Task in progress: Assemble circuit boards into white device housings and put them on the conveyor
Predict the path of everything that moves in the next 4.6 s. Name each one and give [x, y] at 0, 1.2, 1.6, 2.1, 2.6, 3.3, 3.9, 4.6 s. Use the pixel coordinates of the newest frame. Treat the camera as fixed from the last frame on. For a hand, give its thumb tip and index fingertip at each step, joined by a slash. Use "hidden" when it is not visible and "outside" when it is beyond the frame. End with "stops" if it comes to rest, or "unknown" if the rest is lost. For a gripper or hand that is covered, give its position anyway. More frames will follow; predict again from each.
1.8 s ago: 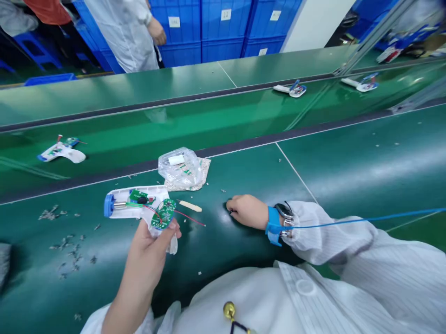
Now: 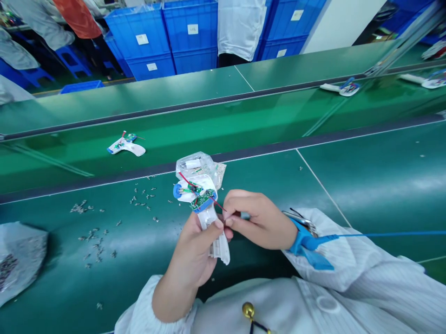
white device housing with circuit board: [204, 206] [209, 197] [208, 196] [208, 196] [208, 193] [209, 194] [205, 192] [186, 190]
white device housing with circuit board: [126, 146] [126, 146] [126, 146] [126, 146] [126, 146] [126, 146] [126, 146] [210, 129]
left hand: [226, 218]/[217, 212] [229, 232]/[211, 185] [227, 234]/[210, 185] [228, 230]/[209, 184] [229, 228]/[206, 184] [228, 224]/[215, 191] [223, 222]/[209, 191] [200, 209]/[189, 185]
right hand: [227, 215]/[231, 225] [223, 215]/[227, 223] [223, 213]/[226, 220] [225, 212]/[225, 220] [222, 209]/[223, 210] [237, 215]/[224, 216] [237, 219]/[220, 215] [217, 134]/[219, 133]

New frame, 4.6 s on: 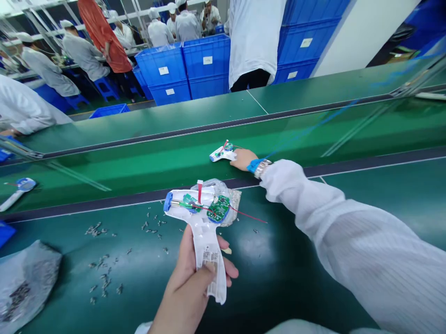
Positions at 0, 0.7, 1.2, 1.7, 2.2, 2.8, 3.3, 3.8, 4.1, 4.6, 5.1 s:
white device housing with circuit board: [202, 227] [271, 266] [275, 245] [272, 268] [246, 294] [254, 305] [263, 317] [266, 310] [273, 321] [298, 150] [344, 144]
white device housing with circuit board: [224, 153] [287, 198] [287, 198] [287, 198] [287, 198] [287, 198] [287, 198] [287, 198] [287, 198] [287, 198] [282, 195]
left hand: [217, 255]/[204, 220] [241, 275]/[241, 256] [252, 265]/[258, 277] [228, 236]/[222, 219] [222, 241]/[213, 219] [228, 265]/[220, 231] [234, 272]/[226, 235] [242, 274]/[235, 230] [258, 285]/[253, 250] [248, 258]/[228, 210] [253, 276]/[255, 250]
right hand: [231, 158]/[233, 156] [271, 206]/[211, 219] [257, 175]/[241, 184] [249, 195]/[234, 201] [232, 247]/[224, 247] [237, 250]/[252, 278] [244, 256]/[267, 288] [251, 258]/[284, 285] [260, 272]/[307, 297] [295, 135]/[291, 143] [284, 208]/[290, 206]

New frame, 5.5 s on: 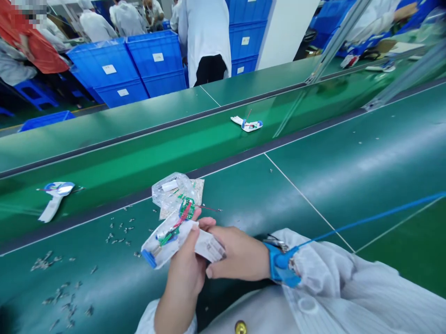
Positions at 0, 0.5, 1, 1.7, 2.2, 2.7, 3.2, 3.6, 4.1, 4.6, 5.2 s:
white device housing with circuit board: [183, 235] [171, 237] [171, 234] [183, 230] [168, 239] [163, 234] [154, 237] [153, 236] [152, 238] [155, 235] [175, 235]
left hand: [198, 220]/[199, 211] [189, 223]/[185, 220] [191, 222]/[186, 220] [211, 219]/[204, 216] [211, 226]/[205, 224] [187, 215]/[196, 212] [192, 215]/[197, 221] [191, 214]/[198, 214] [179, 214]/[193, 211] [177, 219]/[193, 215] [208, 222]/[207, 233]
right hand: [207, 270]/[205, 247] [219, 213]/[222, 212] [215, 215]/[218, 213] [219, 224]/[213, 224] [211, 230]/[207, 232] [209, 239]/[212, 248] [209, 245]/[213, 256] [211, 243]/[213, 253] [209, 239]/[203, 242] [214, 249]/[200, 253] [198, 186]/[177, 202]

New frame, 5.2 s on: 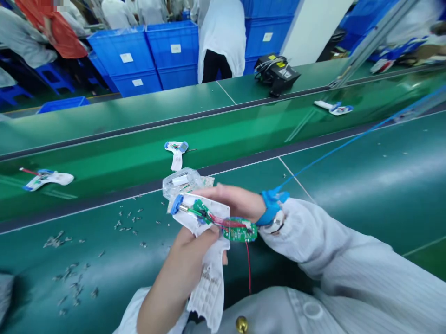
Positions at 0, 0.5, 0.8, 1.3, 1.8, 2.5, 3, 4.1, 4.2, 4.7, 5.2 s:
white device housing with circuit board: [208, 234] [225, 194] [210, 195] [203, 205] [175, 252] [206, 246] [212, 250] [223, 243] [226, 238] [261, 114] [261, 114]
white device housing with circuit board: [176, 152] [176, 152] [176, 152] [176, 152] [176, 152] [176, 152] [176, 152] [176, 152] [176, 152] [250, 121] [250, 122]
left hand: [222, 222]/[220, 232] [161, 232]/[163, 235] [222, 218]/[211, 208] [185, 212]/[173, 196] [182, 210]/[180, 218] [194, 219]/[188, 199] [199, 237]/[200, 208] [212, 234]/[209, 207] [213, 231]/[207, 205] [212, 216]/[193, 189] [204, 211]/[204, 205]
right hand: [217, 183]/[191, 197] [231, 149]/[216, 156] [236, 152]/[225, 148] [220, 166]/[211, 162] [204, 248]/[193, 253] [205, 208]/[215, 226] [212, 220]/[228, 239] [224, 220]/[244, 229] [224, 219]/[242, 228] [245, 125]/[246, 123] [252, 140]/[254, 133]

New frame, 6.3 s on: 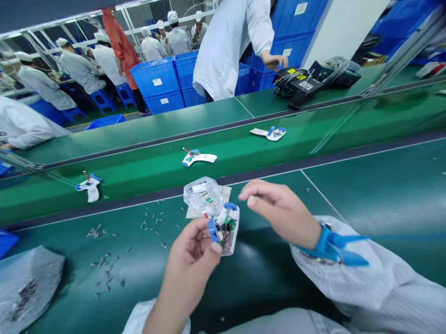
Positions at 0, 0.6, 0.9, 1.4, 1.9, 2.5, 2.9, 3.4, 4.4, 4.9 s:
white device housing with circuit board: [225, 229] [213, 231] [229, 248] [229, 258] [219, 225] [233, 240] [234, 239] [221, 227] [258, 125] [258, 125]
white device housing with circuit board: [199, 158] [199, 158] [199, 158] [199, 158] [199, 158] [199, 158] [199, 158] [199, 158] [272, 132] [254, 223]
left hand: [222, 238]/[220, 226] [216, 252]/[207, 232] [221, 271]/[230, 249] [220, 274]/[229, 258] [206, 223]/[205, 209] [222, 246]/[217, 216] [224, 250]/[221, 218] [231, 256]/[226, 226] unknown
right hand: [238, 204]/[234, 207] [215, 202]/[208, 201] [214, 239]/[223, 247] [210, 249]/[220, 253] [221, 207]/[215, 219] [231, 233]/[245, 251] [233, 236]/[261, 252] [236, 241]/[261, 264] [277, 138]/[282, 134] [257, 193]/[249, 192]

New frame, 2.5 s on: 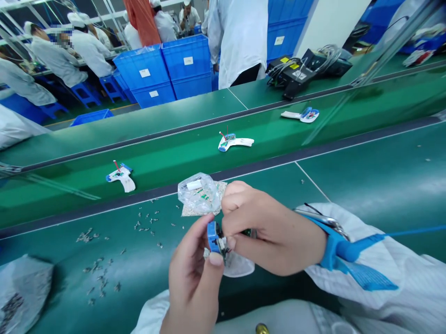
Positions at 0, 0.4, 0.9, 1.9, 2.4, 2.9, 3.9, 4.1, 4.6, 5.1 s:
white device housing with circuit board: [233, 255] [235, 254] [218, 235] [253, 117] stops
white device housing with circuit board: [235, 141] [235, 141] [235, 141] [265, 125] [251, 220] [246, 241] [217, 224] [204, 237] [202, 237] [210, 245]
left hand: [220, 248]/[213, 216] [222, 252]/[218, 217] [229, 256]/[223, 225] unknown
right hand: [229, 234]/[243, 252] [230, 238]/[261, 253] [235, 242]/[262, 265] [271, 130]/[276, 126] [253, 187]/[245, 187] [266, 254]/[253, 253] [241, 223]/[234, 259] [227, 211]/[227, 213] [211, 226]/[217, 234] [213, 233]/[199, 236]

